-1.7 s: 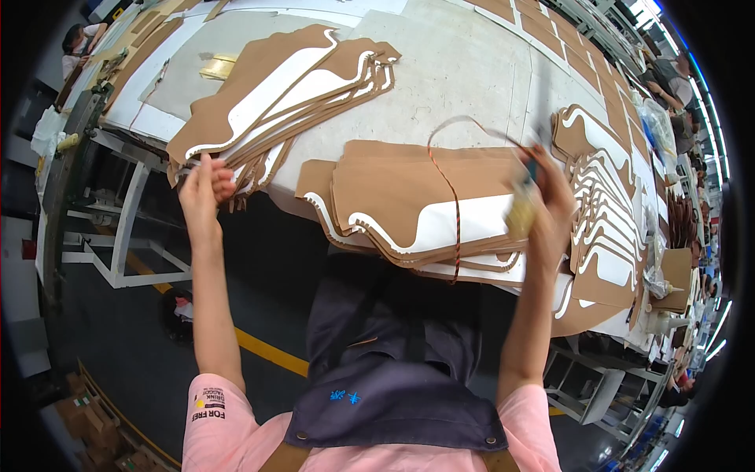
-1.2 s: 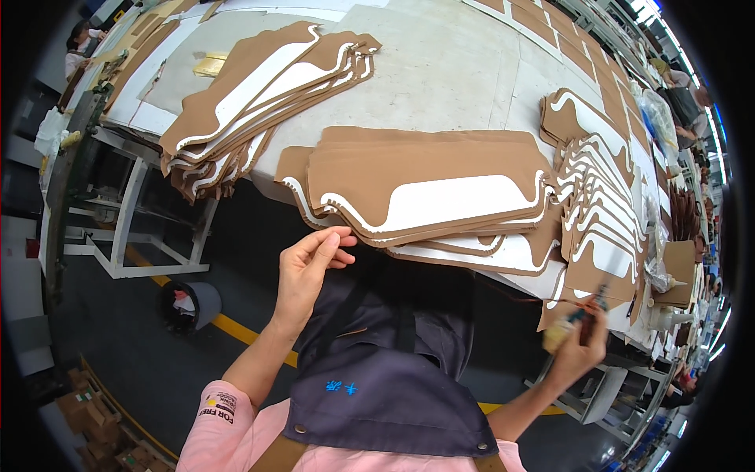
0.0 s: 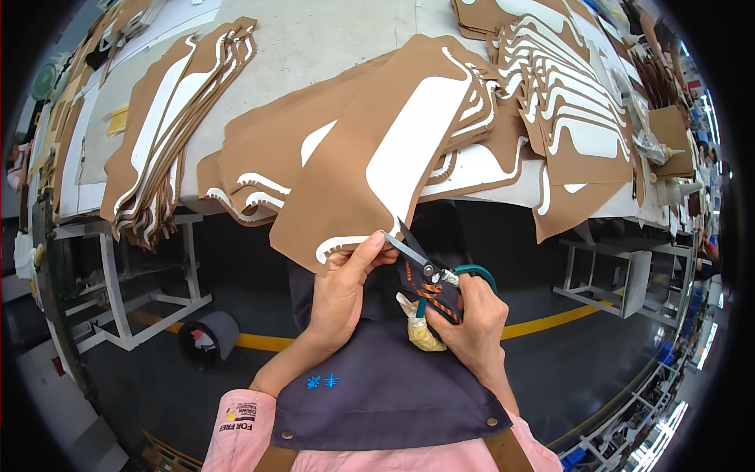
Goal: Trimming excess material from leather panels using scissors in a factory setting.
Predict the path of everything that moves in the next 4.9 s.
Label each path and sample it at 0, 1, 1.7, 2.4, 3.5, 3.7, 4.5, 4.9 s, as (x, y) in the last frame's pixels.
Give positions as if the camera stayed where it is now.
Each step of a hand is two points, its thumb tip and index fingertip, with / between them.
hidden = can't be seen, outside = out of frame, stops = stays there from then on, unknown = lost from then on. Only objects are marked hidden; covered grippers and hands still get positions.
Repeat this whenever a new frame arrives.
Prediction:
left hand: (372, 237)/(387, 235) (381, 247)/(388, 236) (384, 248)/(389, 233) (385, 248)/(390, 233) (380, 248)/(388, 236) (382, 248)/(388, 233) (370, 257)/(374, 242) (370, 255)/(374, 238)
right hand: (432, 304)/(456, 274) (426, 304)/(453, 280) (431, 304)/(457, 281) (428, 307)/(447, 288) (437, 306)/(460, 283) (436, 306)/(455, 284) (431, 308)/(453, 284) (430, 308)/(449, 288)

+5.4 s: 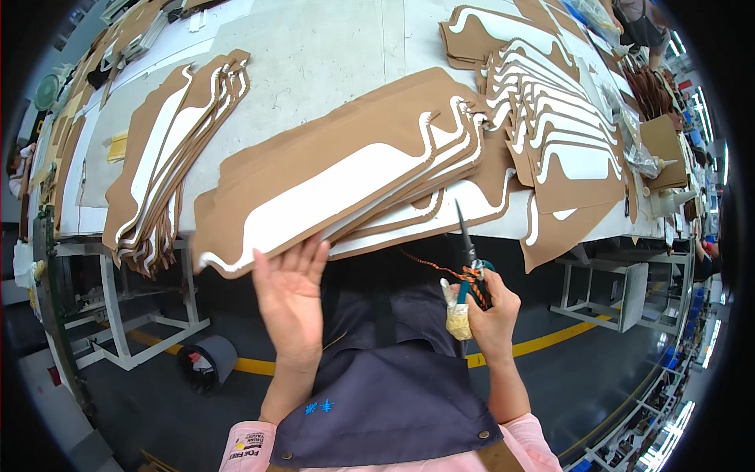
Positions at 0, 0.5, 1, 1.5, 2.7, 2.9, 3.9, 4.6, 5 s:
green-handled scissors: (471, 269) (481, 230) (467, 222) (466, 230) (483, 222) (482, 218) (537, 81) (568, 168) (499, 239)
brown leather panel with white patch: (313, 183) (321, 172) (328, 189) (329, 192) (333, 197) (332, 194) (341, 122) (145, 157) (145, 157)
brown leather panel with white patch: (290, 192) (290, 192) (290, 192) (290, 192) (290, 192) (290, 192) (290, 192) (290, 192) (309, 176)
left hand: (250, 251)/(281, 220) (412, 151)/(421, 146) (420, 190)/(427, 186) (424, 198)/(431, 192) (436, 200)/(442, 193) (437, 196)/(441, 190) (209, 229)/(220, 195) (191, 260)/(200, 238) (230, 243)/(256, 230)
right hand: (458, 291)/(473, 276) (479, 257)/(497, 242) (473, 248)/(498, 222) (469, 261)/(495, 243) (491, 247)/(512, 224) (489, 245)/(510, 227) (464, 107)/(480, 78) (546, 172)/(554, 139) (497, 261)/(507, 242)

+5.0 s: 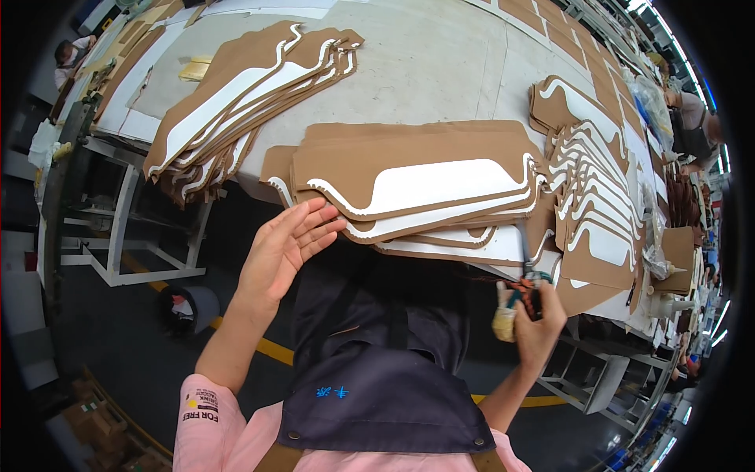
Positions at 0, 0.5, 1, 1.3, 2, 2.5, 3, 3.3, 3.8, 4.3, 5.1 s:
green-handled scissors: (525, 283) (441, 300) (415, 314) (442, 334) (455, 336) (452, 338) (470, 346) (451, 337) (448, 337) (446, 337) (443, 327)
brown leather panel with white patch: (415, 172) (408, 192) (409, 200) (431, 204) (452, 206) (451, 208) (447, 210) stops
left hand: (299, 202)/(323, 200) (361, 248)/(369, 250) (368, 272)/(376, 271) (412, 292)/(420, 286) (439, 297)/(443, 286) (439, 299)/(442, 286) (436, 296)/(441, 282) (436, 298)/(443, 287) (440, 298)/(447, 286) (436, 296)/(442, 283) (425, 286)/(422, 264)
right hand: (517, 301)/(531, 287) (440, 321)/(458, 303) (416, 337)/(436, 318) (435, 356)/(461, 342) (444, 359)/(471, 350) (440, 362)/(465, 354) (451, 361)/(469, 352) (440, 360)/(467, 347) (431, 359)/(454, 357) (431, 360)/(453, 354) (434, 351)/(459, 343)

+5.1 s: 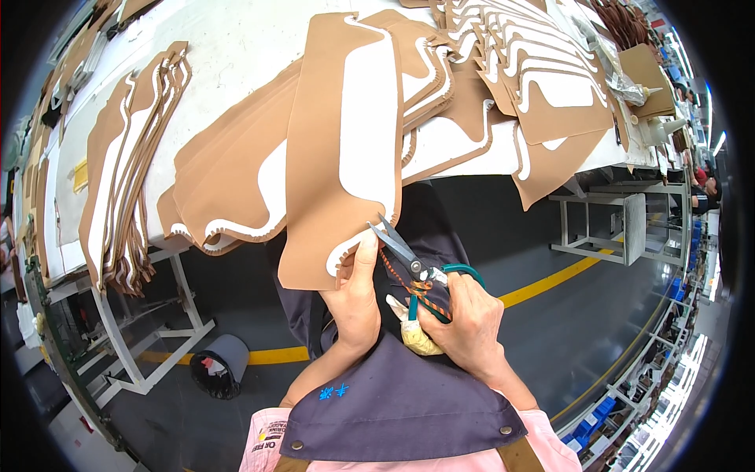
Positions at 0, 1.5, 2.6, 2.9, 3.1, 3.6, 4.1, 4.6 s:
green-handled scissors: (419, 271) (428, 143) (427, 194) (440, 210) (440, 103) outside (553, 127) (404, 250)
brown leather panel with white patch: (344, 147) (276, 141) (281, 146) (277, 145) (283, 139) (161, 78) (107, 172) (107, 172)
brown leather panel with white patch: (242, 168) (242, 168) (242, 168) (242, 168) (242, 168) (242, 168) (242, 168) (304, 138)
left hand: (367, 242)/(351, 221) (168, 223)/(153, 210) (365, 160)/(386, 153) (361, 153)/(387, 147) (377, 154)/(402, 153) (84, 206)/(84, 193) (172, 275)/(177, 263) (249, 241)/(268, 238)
right hand: (424, 300)/(446, 281) (396, 166)/(405, 153) (435, 226)/(459, 203) (426, 222)/(441, 204) (408, 138)/(416, 127) outside (531, 146)/(546, 120) (422, 271)/(427, 241)

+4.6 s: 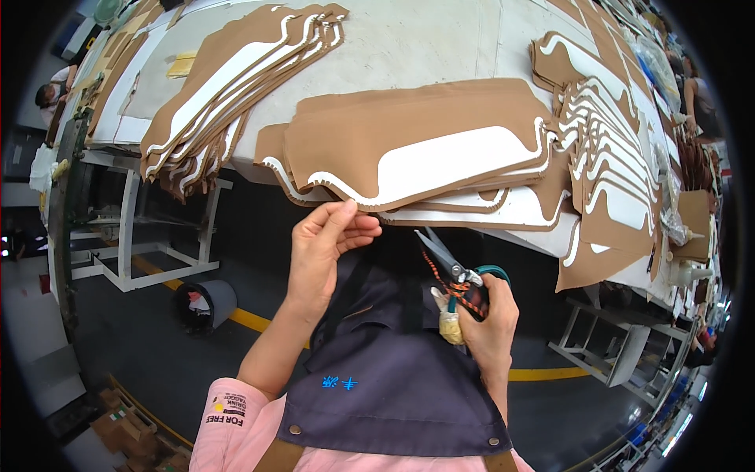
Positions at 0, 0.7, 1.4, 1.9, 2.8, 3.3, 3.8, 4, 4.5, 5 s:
green-handled scissors: (458, 277) (454, 289) (448, 328) (467, 335) (500, 307) (491, 318) (487, 321) (484, 323) (557, 227) (537, 200)
brown leather panel with white patch: (415, 147) (425, 173) (419, 195) (437, 193) (455, 186) (458, 188) (458, 189) (456, 190) (431, 194) (394, 137)
left hand: (345, 205)/(361, 212) (375, 241)/(393, 252) (398, 291)/(412, 290) (435, 281)/(452, 273) (478, 276)/(484, 262) (482, 271)/(486, 257) (477, 276)/(480, 259) (471, 277)/(474, 259) (382, 278)/(394, 258) (315, 170)/(340, 159)
right hand: (462, 302)/(480, 278) (455, 315)/(475, 293) (450, 351)/(476, 329) (465, 360)/(489, 345) (488, 329)/(521, 308) (480, 342)/(513, 330) (475, 349)/(506, 335) (473, 349)/(501, 337) (534, 237)/(530, 231) (507, 211)/(513, 207)

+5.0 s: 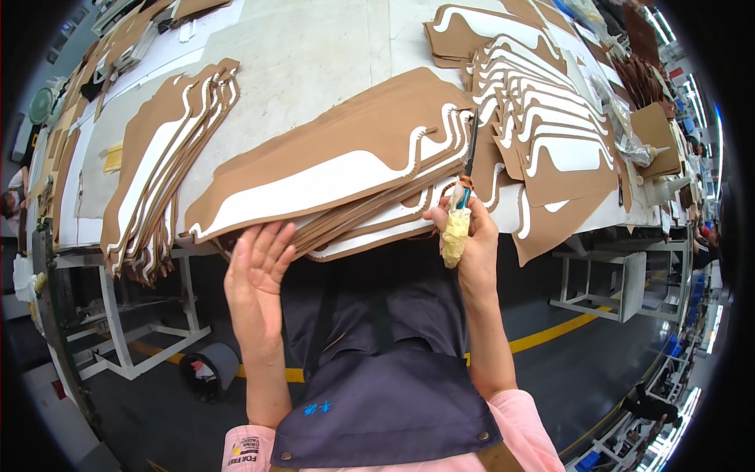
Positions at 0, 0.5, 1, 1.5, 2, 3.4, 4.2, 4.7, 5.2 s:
green-handled scissors: (464, 189) (457, 215) (456, 220) (453, 227) (447, 242) (436, 246) (401, 74) (325, 125) (458, 224)
brown leather panel with white patch: (309, 175) (314, 168) (326, 180) (324, 179) (322, 180) (319, 182) (243, 124) (106, 193) (106, 193)
left hand: (236, 241)/(260, 219) (387, 170)/(399, 167) (388, 193)/(407, 191) (386, 194)/(404, 192) (386, 204)/(400, 200) (390, 206)/(402, 201) (184, 190)/(194, 174) (129, 218)/(136, 208) (233, 261)/(244, 243)
right hand: (433, 212)/(442, 204) (459, 247)/(479, 224) (467, 251)/(486, 219) (465, 256)/(482, 234) (452, 271)/(476, 243) (432, 277)/(454, 270) (349, 112)/(369, 88) (336, 158)/(325, 127) (469, 251)/(478, 232)

